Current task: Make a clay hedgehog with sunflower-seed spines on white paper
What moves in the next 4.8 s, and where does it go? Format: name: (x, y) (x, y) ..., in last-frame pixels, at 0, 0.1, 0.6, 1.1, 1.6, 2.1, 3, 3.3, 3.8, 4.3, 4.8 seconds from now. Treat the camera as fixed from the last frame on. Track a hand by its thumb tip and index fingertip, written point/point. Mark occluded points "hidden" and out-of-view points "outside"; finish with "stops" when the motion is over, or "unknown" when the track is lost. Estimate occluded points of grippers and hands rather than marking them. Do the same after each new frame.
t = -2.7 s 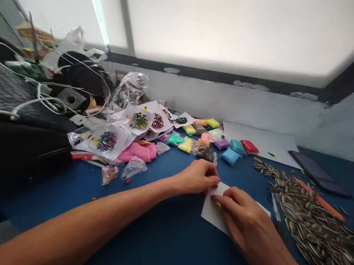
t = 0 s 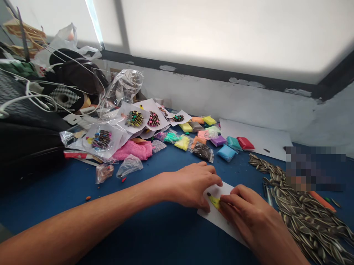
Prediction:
small bag of black clay: (202, 152) (202, 152) (202, 152) (202, 152) (202, 152) (202, 152) (202, 152) (207, 154) (212, 157) (213, 158) (247, 171)
left hand: (208, 211)/(218, 192) (208, 211)/(218, 192) (209, 211)/(219, 191) (207, 212)/(218, 192) (207, 213)/(219, 191) (208, 212)/(222, 186) (216, 176)/(221, 165) (201, 152)/(206, 146) (207, 157)/(206, 153) (210, 163)/(208, 157) (246, 183)/(249, 177)
right hand: (222, 200)/(223, 208) (223, 201)/(222, 208) (229, 206)/(223, 209) (232, 211)/(224, 208) (244, 200)/(233, 198) (256, 194)/(244, 188) (258, 195)/(253, 201) (255, 193)/(247, 189) (253, 193)/(245, 193) (252, 193)/(244, 190) (267, 179)/(255, 182)

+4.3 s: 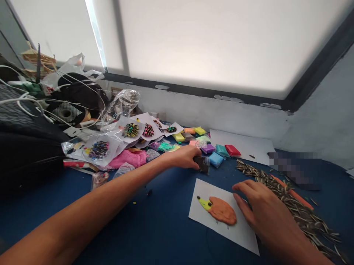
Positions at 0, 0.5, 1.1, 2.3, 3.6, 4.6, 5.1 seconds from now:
small bag of black clay: (202, 163) (227, 172) (225, 175) (224, 178) (221, 181) (221, 183) (222, 185)
left hand: (199, 168)/(198, 162) (226, 182)/(229, 176) (231, 178)/(228, 182) (232, 181)/(227, 184) (240, 188)/(231, 190) (236, 188)/(231, 189) (231, 191)/(227, 189)
right hand: (236, 193)/(231, 192) (241, 175)/(236, 181) (235, 180)/(234, 189) (234, 185)/(231, 178) (236, 187)/(229, 184) (237, 189)/(232, 187) (253, 182)/(253, 185)

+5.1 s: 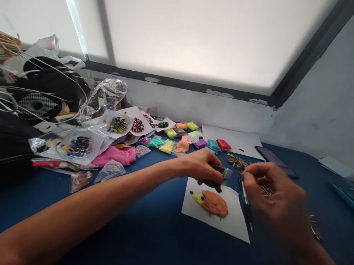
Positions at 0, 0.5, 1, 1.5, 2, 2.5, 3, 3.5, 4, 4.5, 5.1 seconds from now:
small bag of black clay: (216, 177) (183, 153) (176, 148) stops
left hand: (223, 183)/(220, 181) (186, 145)/(189, 140) (243, 179)/(248, 187) (233, 159)/(235, 169) (231, 161)/(211, 171) (225, 167)/(210, 178) (222, 170)/(214, 180) (212, 174)/(211, 180) (212, 175)/(211, 181) (214, 176)/(213, 183) (227, 166)/(229, 180)
right hand: (245, 173)/(245, 176) (228, 174)/(225, 175) (232, 171)/(229, 159) (241, 168)/(238, 170) (229, 171)/(226, 176) (233, 169)/(228, 170) (232, 172)/(226, 168) (221, 186)/(219, 192) (232, 173)/(230, 171) (244, 174)/(234, 174) (250, 172)/(243, 177)

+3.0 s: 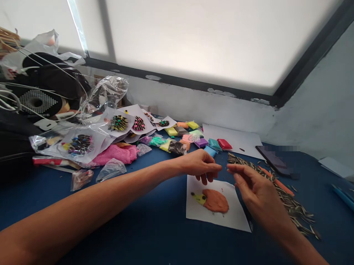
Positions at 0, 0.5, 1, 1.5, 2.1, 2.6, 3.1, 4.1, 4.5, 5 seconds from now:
thin black clay strip: hidden hidden hidden hidden hidden hidden hidden hidden (236, 175) (233, 185)
left hand: (224, 170)/(215, 179) (213, 173)/(212, 179) (213, 175)/(212, 180) (216, 176)/(214, 182) (229, 166)/(230, 180) (225, 164)/(217, 167) (237, 167)/(229, 183) (247, 147)/(260, 196) (243, 179)/(243, 184) (240, 176)/(237, 184)
right hand: (233, 171)/(227, 168) (222, 186)/(220, 191) (233, 173)/(231, 170) (245, 173)/(235, 174) (251, 172)/(244, 177) (241, 171)/(234, 171) (228, 173)/(225, 164) (231, 176)/(229, 158) (234, 175)/(232, 161) (233, 181)/(227, 173)

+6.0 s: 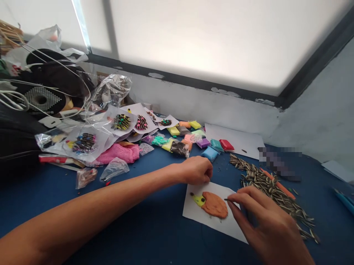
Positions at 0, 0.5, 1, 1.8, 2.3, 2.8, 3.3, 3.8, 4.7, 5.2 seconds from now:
white paper with clay hedgehog: (215, 206) (215, 206) (215, 206) (215, 206) (215, 206) (215, 210) (208, 194) stops
thin black clay strip: (226, 199) (226, 194) (227, 195) (229, 193) (227, 196) (228, 196) (222, 201) (214, 204) hidden hidden
left hand: (206, 181)/(208, 182) (207, 184)/(208, 183) (205, 183)/(208, 184) (215, 182)/(223, 185) (205, 180)/(207, 181) (200, 184)/(200, 183) (197, 171)/(199, 173) stops
right hand: (232, 202)/(227, 201) (230, 196)/(228, 196) (230, 197)/(229, 199) (231, 195)/(230, 196) (230, 198)/(228, 198) (231, 199)/(230, 199) (227, 203)/(223, 203) (222, 208)/(217, 206) (220, 212)/(216, 210) (225, 216)/(214, 208)

